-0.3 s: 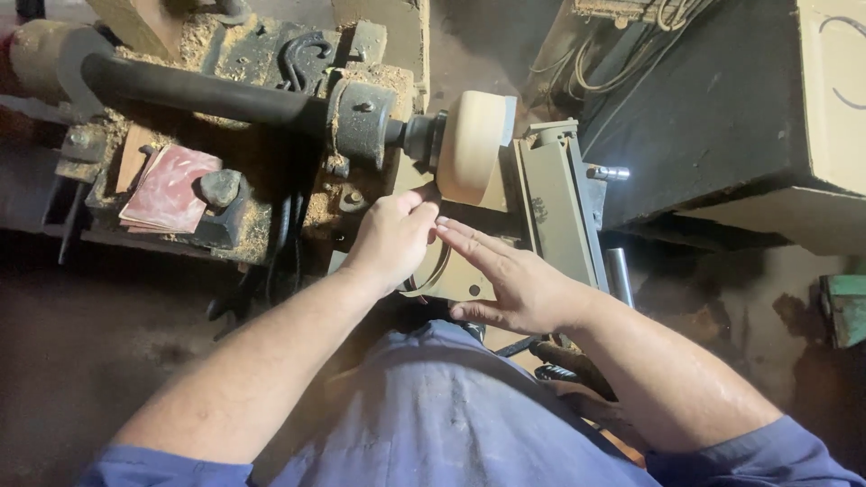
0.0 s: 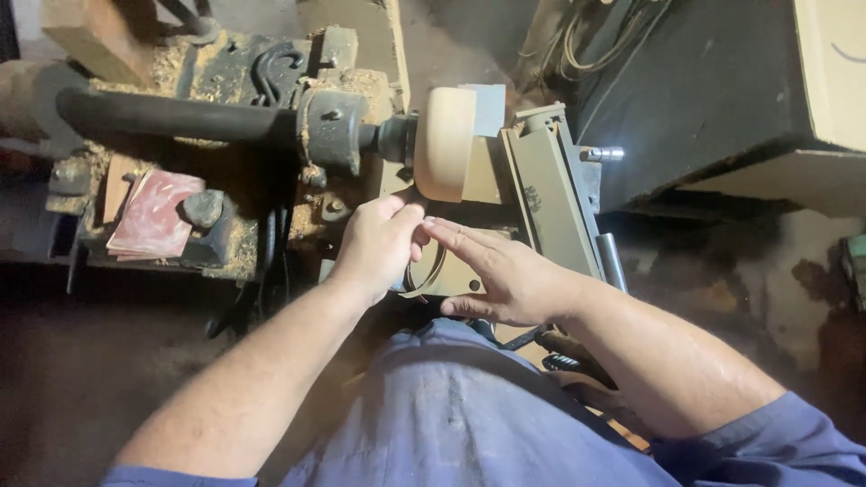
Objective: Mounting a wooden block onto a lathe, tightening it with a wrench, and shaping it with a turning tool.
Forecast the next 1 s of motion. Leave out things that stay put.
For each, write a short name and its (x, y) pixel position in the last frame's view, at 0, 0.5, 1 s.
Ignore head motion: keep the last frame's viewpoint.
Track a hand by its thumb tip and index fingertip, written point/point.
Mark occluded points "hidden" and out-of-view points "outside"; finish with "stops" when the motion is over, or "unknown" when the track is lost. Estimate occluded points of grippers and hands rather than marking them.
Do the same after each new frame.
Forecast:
flat metal scraper blade: (405, 241) (438, 253) (446, 254)
left hand: (417, 217)/(425, 239) (439, 222)/(454, 227) (443, 230)/(461, 234)
right hand: (439, 310)/(422, 222) (457, 271)/(446, 232) (456, 257)/(449, 242)

